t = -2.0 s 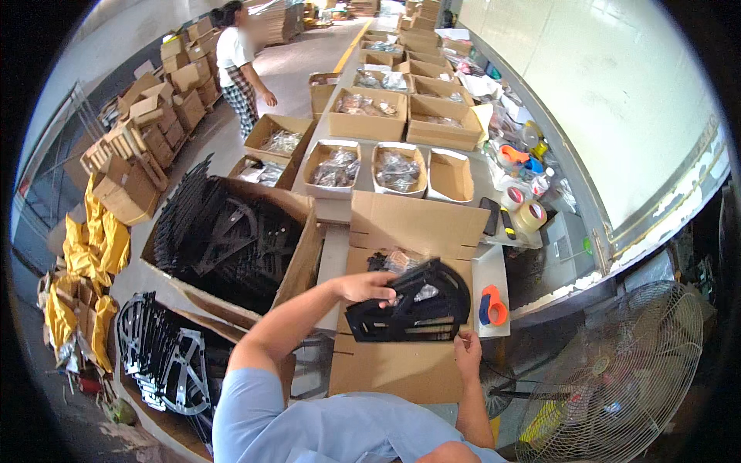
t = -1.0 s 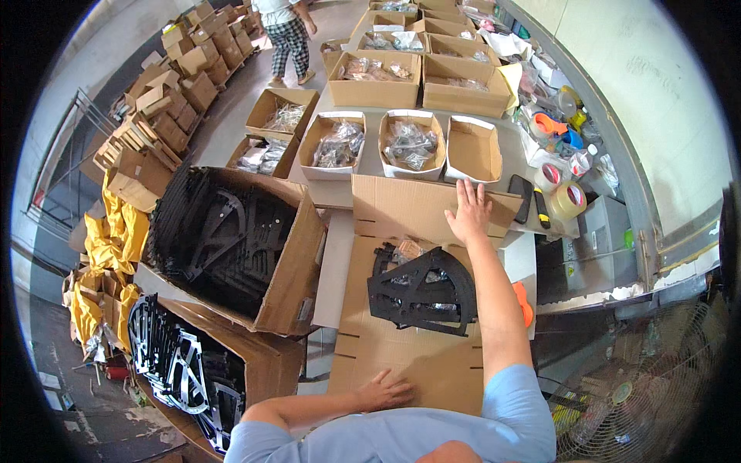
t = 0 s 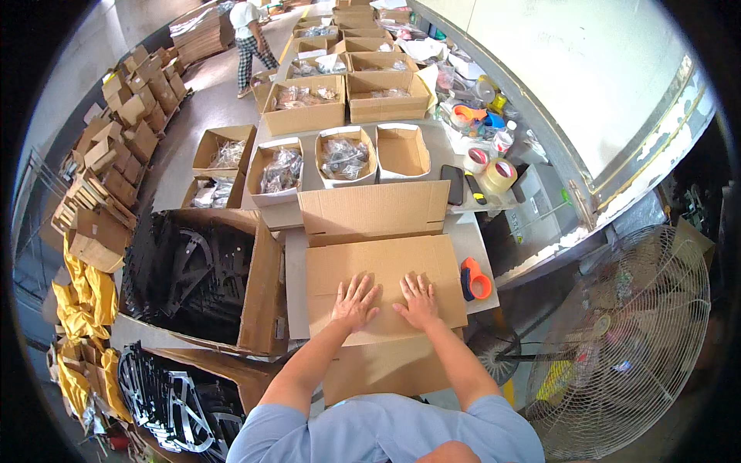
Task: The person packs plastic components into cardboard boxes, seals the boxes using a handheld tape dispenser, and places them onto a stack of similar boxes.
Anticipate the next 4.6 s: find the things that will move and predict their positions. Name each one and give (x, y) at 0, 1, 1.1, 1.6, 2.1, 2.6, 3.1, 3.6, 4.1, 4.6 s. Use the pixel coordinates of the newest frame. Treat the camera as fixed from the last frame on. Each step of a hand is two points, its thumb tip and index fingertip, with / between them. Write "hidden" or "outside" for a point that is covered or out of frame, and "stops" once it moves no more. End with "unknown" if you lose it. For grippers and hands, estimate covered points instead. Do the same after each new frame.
orange and blue tape dispenser: (476, 280) (474, 278) (472, 277) (412, 270) (392, 360) (384, 262) (401, 327) (389, 256) (390, 284) (387, 284)
right hand: (399, 302)/(408, 278) (460, 280)/(461, 275) (461, 284)/(463, 281) (413, 255)/(415, 242) (392, 347)/(390, 337) (384, 249)/(387, 241) (406, 313)/(402, 303) (396, 253)/(398, 240) (388, 279)/(390, 268) (385, 278)/(390, 275)

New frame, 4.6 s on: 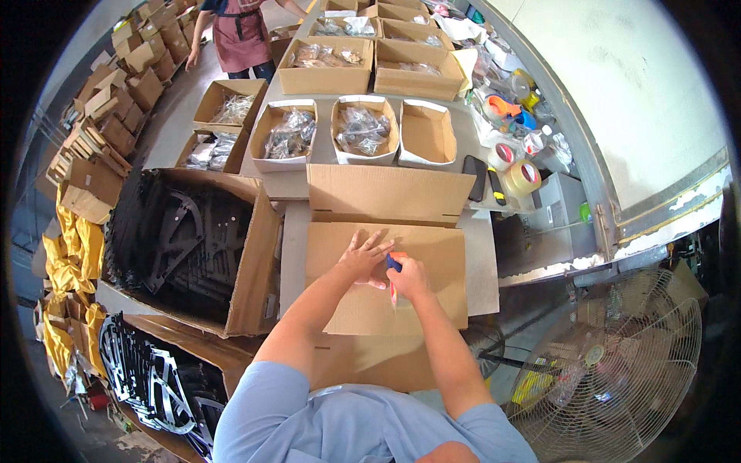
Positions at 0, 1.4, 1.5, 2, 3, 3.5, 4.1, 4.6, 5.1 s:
flat brown cardboard box: (387, 278) (383, 272) (377, 274) (373, 283) (374, 309) (383, 303) (380, 306) (388, 303) (389, 300)
orange and blue tape dispenser: (395, 278) (447, 287) (447, 278) (431, 297) (431, 297) (387, 291) (339, 293) (391, 313) (368, 308)
left hand: (382, 292)/(394, 246) (408, 300)/(405, 270) (404, 348)/(404, 317) (343, 319)/(330, 316) (327, 310)/(320, 306) (334, 290)/(327, 292) (307, 276)/(326, 275) (326, 281)/(330, 285) (326, 284)/(325, 289)
right hand: (393, 270)/(397, 267) (419, 299)/(422, 278) (413, 280)/(415, 259) (327, 234)/(329, 220) (359, 277)/(360, 254) (385, 322)/(397, 302) (365, 306)/(347, 282) (408, 321)/(394, 299) (395, 311)/(376, 292)

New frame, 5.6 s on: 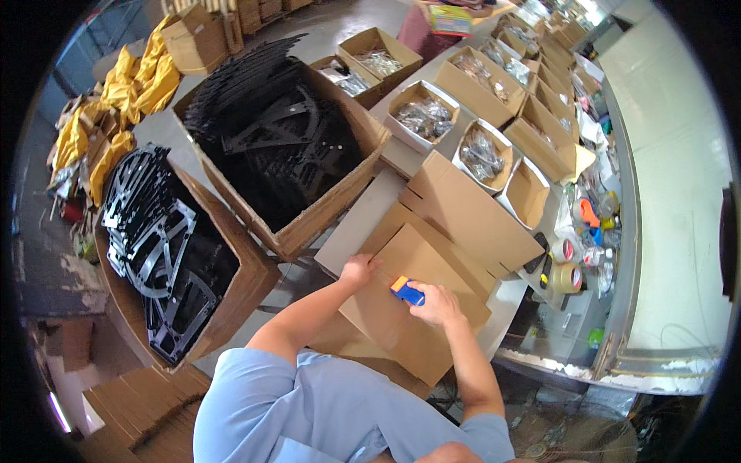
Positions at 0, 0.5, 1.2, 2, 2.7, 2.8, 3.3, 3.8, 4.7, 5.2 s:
flat brown cardboard box: (408, 303) (400, 302) (393, 305) (358, 302) (347, 302) (341, 297) (341, 299) (347, 298) (366, 308) (291, 262)
orange and blue tape dispenser: (408, 292) (455, 331) (469, 333) (536, 350) (536, 350) (536, 350) (499, 355) (465, 342) (489, 335) (489, 335)
left hand: (380, 262)/(371, 263) (374, 262)/(365, 262) (364, 271)/(351, 275) (458, 294)/(462, 288) (429, 317)/(431, 314) (420, 319)/(424, 318) (420, 320)/(420, 321) (414, 351)/(421, 337) (330, 291)/(327, 283) (138, 374)/(156, 332)
right hand: (417, 309)/(412, 285) (450, 348)/(443, 325) (446, 346)/(446, 319) (422, 357)/(437, 364) (419, 352)/(417, 358) (449, 341)/(444, 346) (472, 354)/(474, 358) (445, 336)/(451, 342) (424, 324)/(427, 312) (356, 319)/(336, 303)

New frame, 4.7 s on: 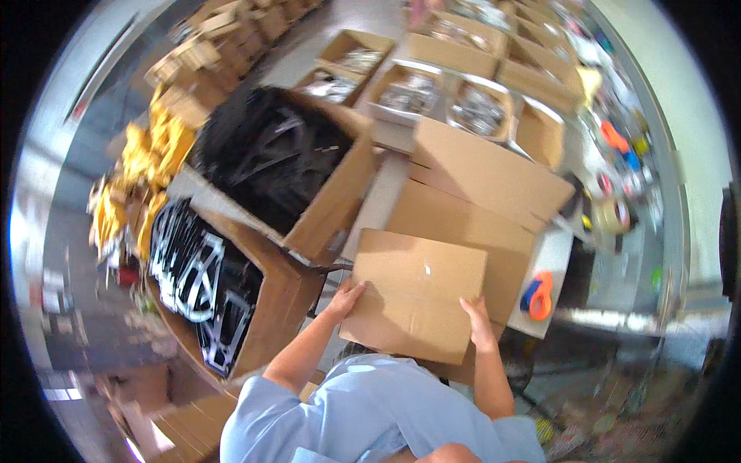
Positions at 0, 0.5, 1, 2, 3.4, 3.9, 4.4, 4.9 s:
flat brown cardboard box: (415, 295) (314, 268) (271, 376) (310, 387) stops
black fan-shaped plastic brackets: hidden hidden hidden hidden (171, 318) (138, 308) (190, 299) (99, 259)
left hand: (365, 284)/(363, 277) (189, 382)/(201, 343) (266, 433)/(269, 423) (331, 410)/(337, 408) (214, 318)/(207, 309) (170, 306)/(166, 295) (173, 325)/(164, 319) (140, 259)/(132, 247)
right hand: (463, 299)/(468, 287) (369, 301)/(356, 290) (235, 396)/(225, 376) (326, 394)/(324, 382) (381, 344)/(380, 336) (370, 340)/(375, 331) (224, 296)/(228, 270) (204, 318)/(195, 291)

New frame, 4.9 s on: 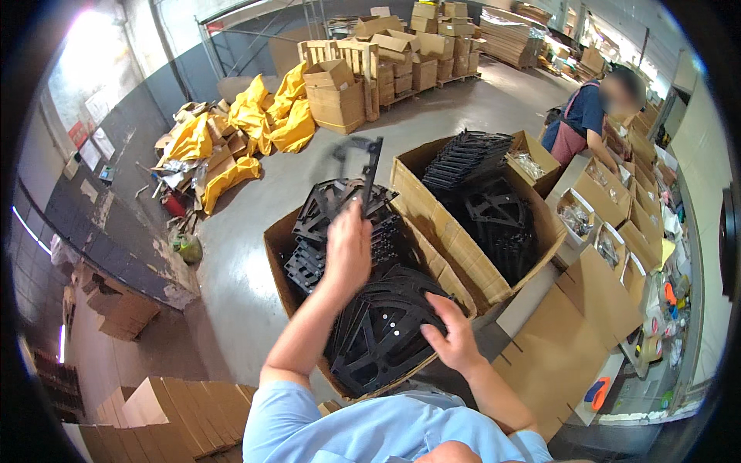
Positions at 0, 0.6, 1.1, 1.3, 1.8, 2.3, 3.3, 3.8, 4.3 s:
black fan-shaped plastic brackets: (353, 179) (337, 205) (345, 202) (347, 186) (581, 313) (560, 344) (571, 342) stops
small white cardboard tray: (609, 248) (609, 248) (609, 248) (609, 248) (609, 248) (613, 253) (626, 280) (607, 313) (634, 252)
clear bags of hardware: (607, 248) (607, 248) (607, 248) (607, 248) (607, 248) (611, 253) (622, 280) (571, 340) (574, 342)
left hand: (367, 221)/(359, 200) (354, 217)/(348, 207) (362, 223)/(358, 202) (353, 208)/(349, 188) (553, 343)/(579, 328) (549, 365)/(561, 360) (563, 349)/(564, 307) (555, 356)/(564, 327) (577, 315)/(577, 305)
right hand: (424, 329)/(430, 297) (500, 385)/(506, 374) (493, 383)/(499, 371) (499, 390)/(505, 380) (576, 380)/(579, 377) (622, 264)/(618, 262) (632, 321)/(628, 317) (604, 348)/(622, 337) (634, 284)/(633, 284)

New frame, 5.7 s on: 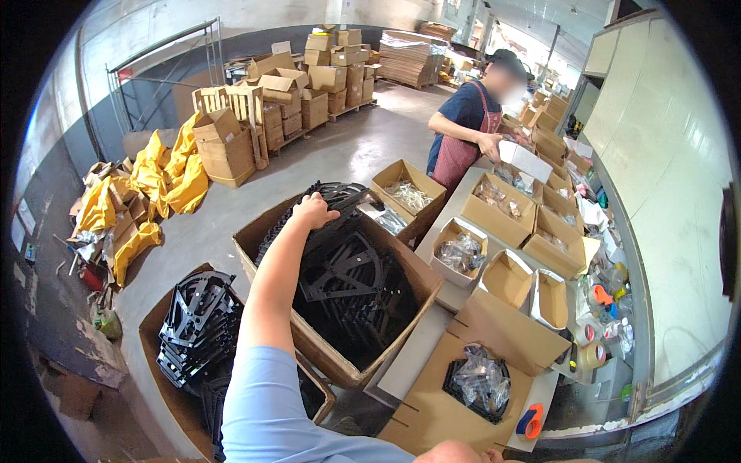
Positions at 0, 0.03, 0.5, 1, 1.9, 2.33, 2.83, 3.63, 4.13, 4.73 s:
orange and blue tape dispenser: (530, 421) (530, 421) (530, 421) (530, 421) (530, 421) (530, 421) (530, 421) (530, 421) (532, 418) (491, 377)
black fan-shaped plastic brackets: (330, 199) (328, 199) (328, 176) (486, 386) (489, 375) (481, 378) (489, 360) hidden hidden hidden
left hand: (336, 214)/(320, 211) (336, 215)/(319, 211) (326, 194)/(310, 186) (466, 383)/(460, 379) (460, 417)/(464, 410) outside (475, 377)/(489, 360) (455, 399)/(465, 381) stops
right hand: (479, 454)/(483, 450) (478, 454)/(482, 449) (486, 446)/(488, 443) (515, 408)/(538, 387) (506, 385)/(501, 376) (490, 374)/(498, 353) (503, 371)/(522, 348) (468, 409)/(486, 392) (515, 418)/(524, 416) (488, 373)/(491, 364)

